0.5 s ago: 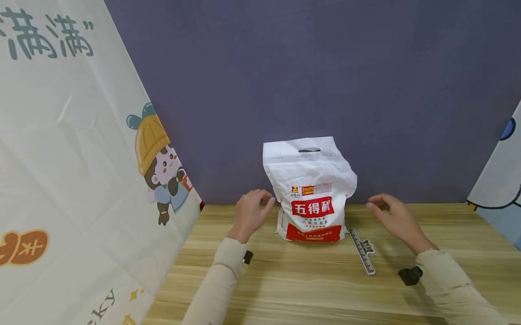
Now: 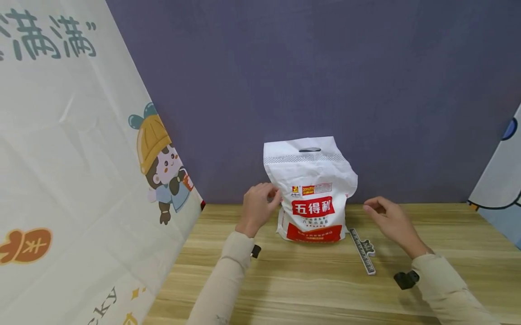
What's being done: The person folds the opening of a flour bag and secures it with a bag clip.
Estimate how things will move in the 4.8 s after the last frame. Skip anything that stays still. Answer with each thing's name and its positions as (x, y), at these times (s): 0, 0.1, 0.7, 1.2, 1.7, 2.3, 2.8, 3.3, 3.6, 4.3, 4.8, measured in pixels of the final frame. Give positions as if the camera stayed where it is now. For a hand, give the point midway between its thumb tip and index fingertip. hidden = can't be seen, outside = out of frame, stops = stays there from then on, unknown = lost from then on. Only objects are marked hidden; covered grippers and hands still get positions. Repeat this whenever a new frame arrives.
left hand: (282, 194) (285, 192) (299, 176) (308, 163) (315, 144) (321, 142) (325, 139) stops
right hand: (369, 207) (368, 208) (366, 201) (367, 194) (366, 189) (359, 186) stops

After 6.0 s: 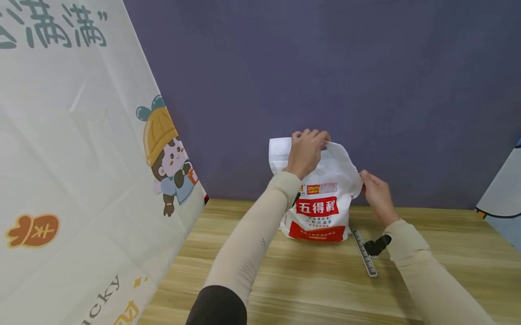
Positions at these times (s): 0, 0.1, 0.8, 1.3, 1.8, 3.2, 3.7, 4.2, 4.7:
left hand: (331, 140) (332, 140) (331, 141) (352, 151) (344, 158) (341, 161) stops
right hand: (366, 173) (365, 172) (360, 173) (356, 172) (349, 172) (350, 177) (353, 182) (354, 183) (357, 185)

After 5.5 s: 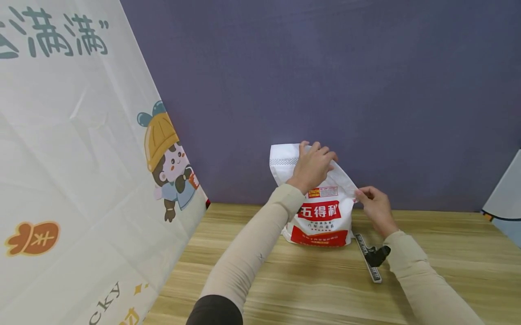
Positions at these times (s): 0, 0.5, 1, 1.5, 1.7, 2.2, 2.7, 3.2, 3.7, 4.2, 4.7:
right hand: (361, 192) (362, 193) (362, 195) (362, 195) (364, 197) (368, 199) (375, 208) (384, 219) (388, 227) (386, 238) (380, 255)

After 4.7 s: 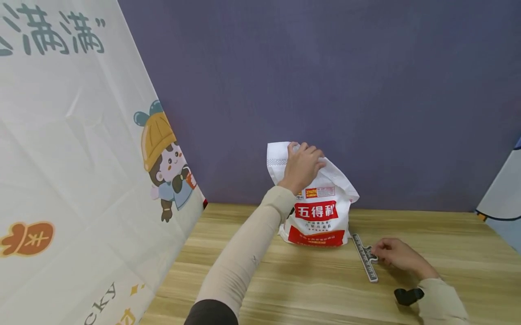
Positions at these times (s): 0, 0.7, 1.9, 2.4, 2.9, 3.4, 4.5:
long metal bag clip: (366, 257) (367, 258) (370, 246) (371, 237) (373, 229) (376, 224) (375, 217)
right hand: (377, 254) (377, 258) (378, 241) (382, 234) (384, 227) (389, 223) (390, 217)

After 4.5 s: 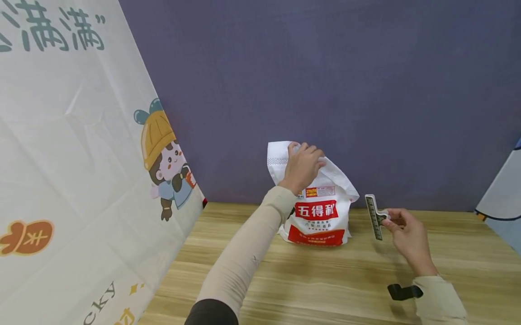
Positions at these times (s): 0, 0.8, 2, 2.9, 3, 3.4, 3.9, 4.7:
long metal bag clip: (375, 217) (375, 213) (371, 191) (363, 175) (362, 174) (357, 173) (350, 173) (347, 177)
right hand: (390, 217) (389, 212) (386, 189) (377, 170) (376, 170) (372, 167) (364, 169) (361, 171)

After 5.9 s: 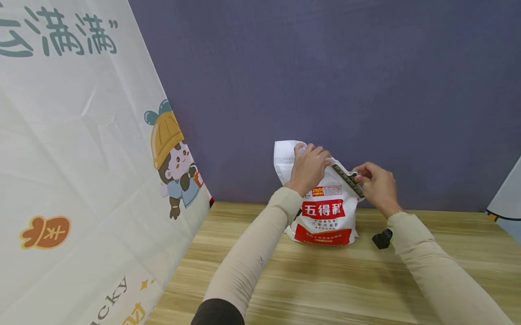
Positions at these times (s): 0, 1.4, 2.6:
right hand: (363, 173) (363, 177) (370, 202)

